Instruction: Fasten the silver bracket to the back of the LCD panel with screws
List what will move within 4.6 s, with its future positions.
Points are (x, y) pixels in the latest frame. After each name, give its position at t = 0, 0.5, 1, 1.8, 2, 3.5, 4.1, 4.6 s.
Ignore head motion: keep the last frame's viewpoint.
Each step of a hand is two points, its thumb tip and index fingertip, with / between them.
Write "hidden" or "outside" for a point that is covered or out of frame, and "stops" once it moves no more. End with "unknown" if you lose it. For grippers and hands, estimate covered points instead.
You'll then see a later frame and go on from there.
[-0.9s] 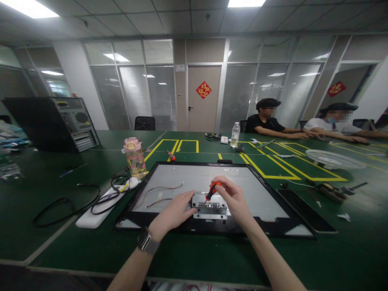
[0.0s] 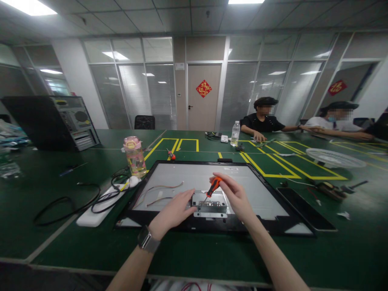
right hand: (219, 183)/(213, 177) (219, 183)/(213, 175) (218, 184)/(213, 176) (218, 185)/(212, 175) (219, 184)/(214, 176) (219, 183)/(216, 169) (220, 182)/(214, 176) (219, 184)/(213, 176)

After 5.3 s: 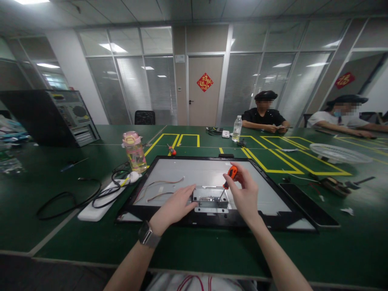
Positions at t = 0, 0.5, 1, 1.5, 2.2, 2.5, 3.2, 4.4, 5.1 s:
orange and black screwdriver: (229, 180) (229, 180) (231, 181) (243, 183) (238, 183) (237, 184) (224, 181) (228, 186) (229, 184)
right hand: (226, 175)/(229, 164) (226, 176)/(227, 166) (230, 174)/(233, 165) (244, 175)/(250, 169) (237, 177)/(242, 170) (236, 178)/(240, 170) (223, 179)/(219, 166) (233, 178)/(226, 172) (235, 177)/(228, 169)

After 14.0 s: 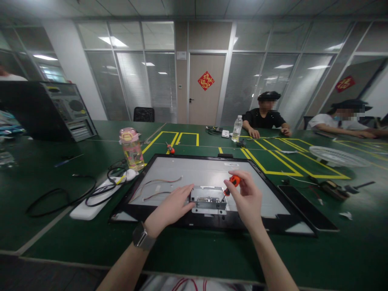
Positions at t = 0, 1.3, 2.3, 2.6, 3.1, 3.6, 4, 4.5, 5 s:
orange and black screwdriver: (230, 187) (222, 185) (217, 187) (216, 185) (215, 184) (206, 183) (211, 184) stops
right hand: (228, 180)/(229, 173) (228, 179)/(232, 170) (220, 182)/(223, 174) (219, 182)/(221, 173) (218, 181)/(218, 171) (206, 179)/(203, 168) (214, 175)/(214, 170) (215, 177)/(210, 168) (220, 176)/(212, 170)

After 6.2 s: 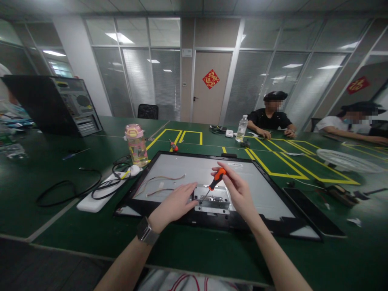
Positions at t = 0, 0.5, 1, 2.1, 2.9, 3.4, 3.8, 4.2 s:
right hand: (223, 176)/(218, 164) (222, 178)/(217, 166) (221, 179)/(217, 167) (220, 178)/(217, 176) (223, 177)/(216, 171) stops

